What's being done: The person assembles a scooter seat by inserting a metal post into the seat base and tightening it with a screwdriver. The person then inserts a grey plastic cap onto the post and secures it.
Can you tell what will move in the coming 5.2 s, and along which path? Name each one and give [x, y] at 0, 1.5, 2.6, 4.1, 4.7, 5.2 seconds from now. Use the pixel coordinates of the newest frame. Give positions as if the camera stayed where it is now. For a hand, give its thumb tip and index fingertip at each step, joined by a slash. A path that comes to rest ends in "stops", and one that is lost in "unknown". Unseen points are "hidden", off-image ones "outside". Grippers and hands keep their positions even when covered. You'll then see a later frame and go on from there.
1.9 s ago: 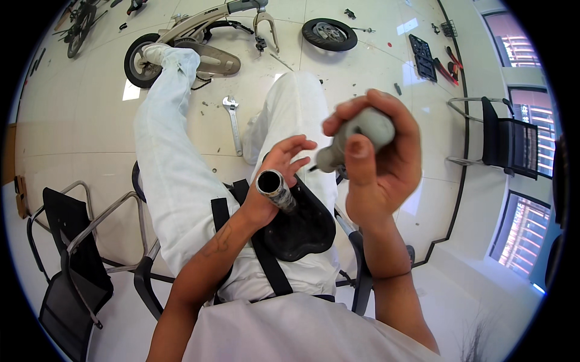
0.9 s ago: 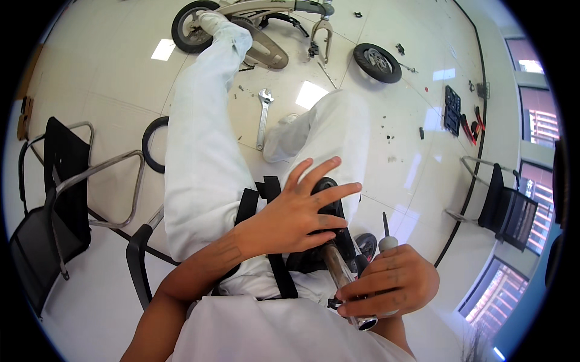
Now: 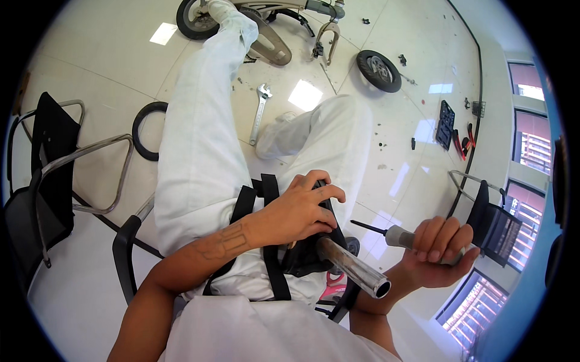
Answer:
grey-handled screwdriver: [404, 239] [381, 222] [377, 212] stops
right hand: [480, 249]/[449, 258] [457, 212]/[425, 224] [416, 228]/[431, 192] [407, 230]/[426, 197] [415, 234]/[428, 191] [433, 232]/[425, 201]

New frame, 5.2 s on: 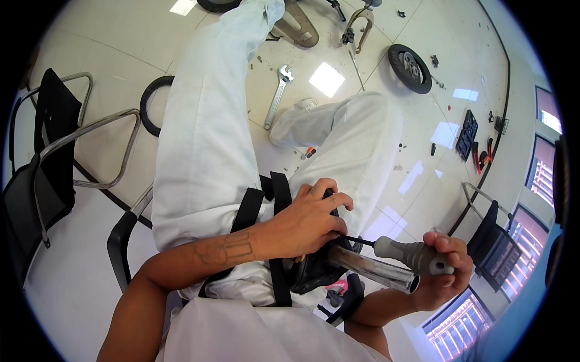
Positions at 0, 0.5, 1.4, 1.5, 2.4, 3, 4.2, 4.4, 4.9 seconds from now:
black bike saddle with metal post: [327, 253] [328, 253] [323, 239] [323, 239] [321, 233] [315, 231] [309, 232] [310, 231] [313, 235]
grey-handled screwdriver: [399, 252] [399, 249] [412, 236] [410, 234] [404, 234] [401, 241] [401, 246] [405, 228] [401, 227]
left hand: [332, 239]/[340, 237] [331, 238]/[340, 234] [322, 226]/[333, 223] [322, 225]/[333, 222] [318, 221]/[329, 217] [309, 215]/[324, 208] [305, 214]/[320, 208] [304, 215]/[319, 209] [308, 217]/[323, 211]
right hand: [447, 288]/[449, 252] [449, 283]/[453, 238] [419, 221]/[423, 216] [425, 226]/[423, 211] [406, 229]/[415, 220] [401, 242]/[405, 211] [414, 246]/[404, 206] [400, 218]/[417, 203] [394, 237]/[409, 213]

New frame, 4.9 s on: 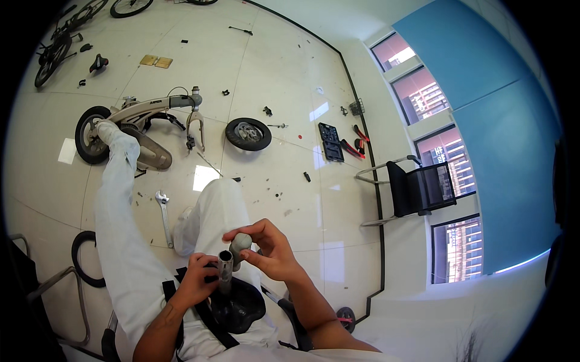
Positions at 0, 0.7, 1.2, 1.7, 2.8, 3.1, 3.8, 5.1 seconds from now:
right hand: [240, 255]/[237, 237] [239, 255]/[236, 235] [253, 249]/[236, 228] [244, 249]/[235, 233] [244, 254]/[245, 232] [247, 256]/[237, 230] [246, 248]/[235, 229] [239, 248]/[230, 229]

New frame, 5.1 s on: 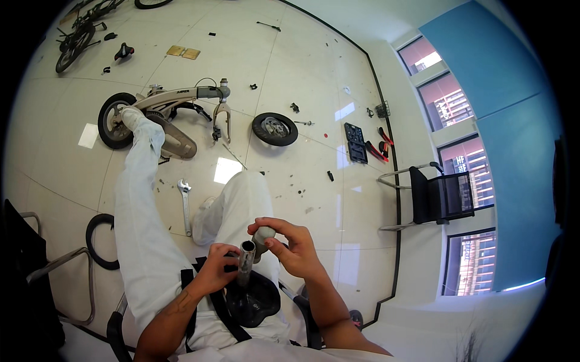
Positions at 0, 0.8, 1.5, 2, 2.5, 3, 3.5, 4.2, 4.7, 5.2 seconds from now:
right hand: [264, 241]/[257, 221] [264, 240]/[262, 220] [263, 242]/[269, 218] [270, 245]/[259, 220] [256, 244]/[263, 222] [266, 243]/[258, 221] [259, 254]/[265, 229] [263, 242]/[257, 223] [264, 248]/[259, 227] [258, 249]/[260, 225]

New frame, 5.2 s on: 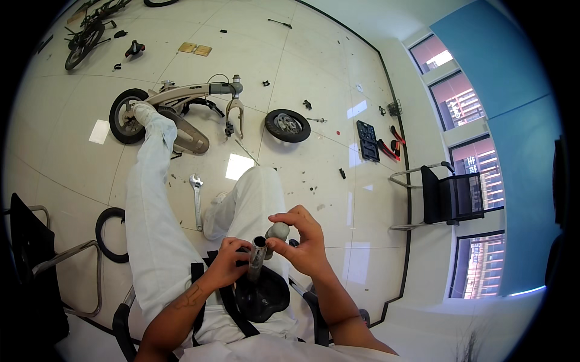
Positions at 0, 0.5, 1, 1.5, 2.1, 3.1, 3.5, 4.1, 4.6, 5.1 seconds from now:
right hand: [269, 243]/[272, 219] [275, 246]/[273, 220] [276, 244]/[270, 216] [276, 250]/[279, 228] [280, 240]/[272, 213] [273, 244]/[268, 218] [273, 247]/[273, 222] [284, 239]/[268, 219] [273, 242]/[271, 223] [274, 239]/[272, 216]

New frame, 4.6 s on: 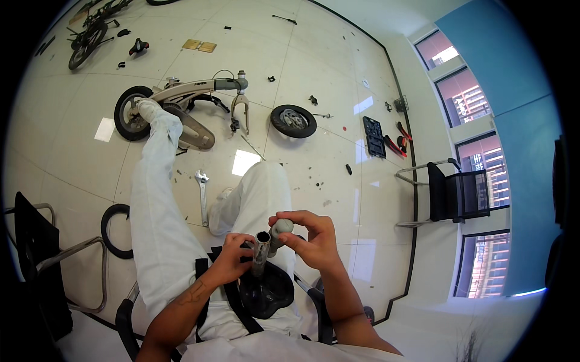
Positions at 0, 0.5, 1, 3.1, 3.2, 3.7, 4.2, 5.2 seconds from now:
right hand: [278, 237]/[277, 218] [279, 234]/[277, 211] [280, 239]/[282, 217] [279, 238]/[277, 218] [276, 237]/[281, 217] [283, 238]/[274, 218] [275, 234]/[292, 221] [270, 236]/[280, 216]

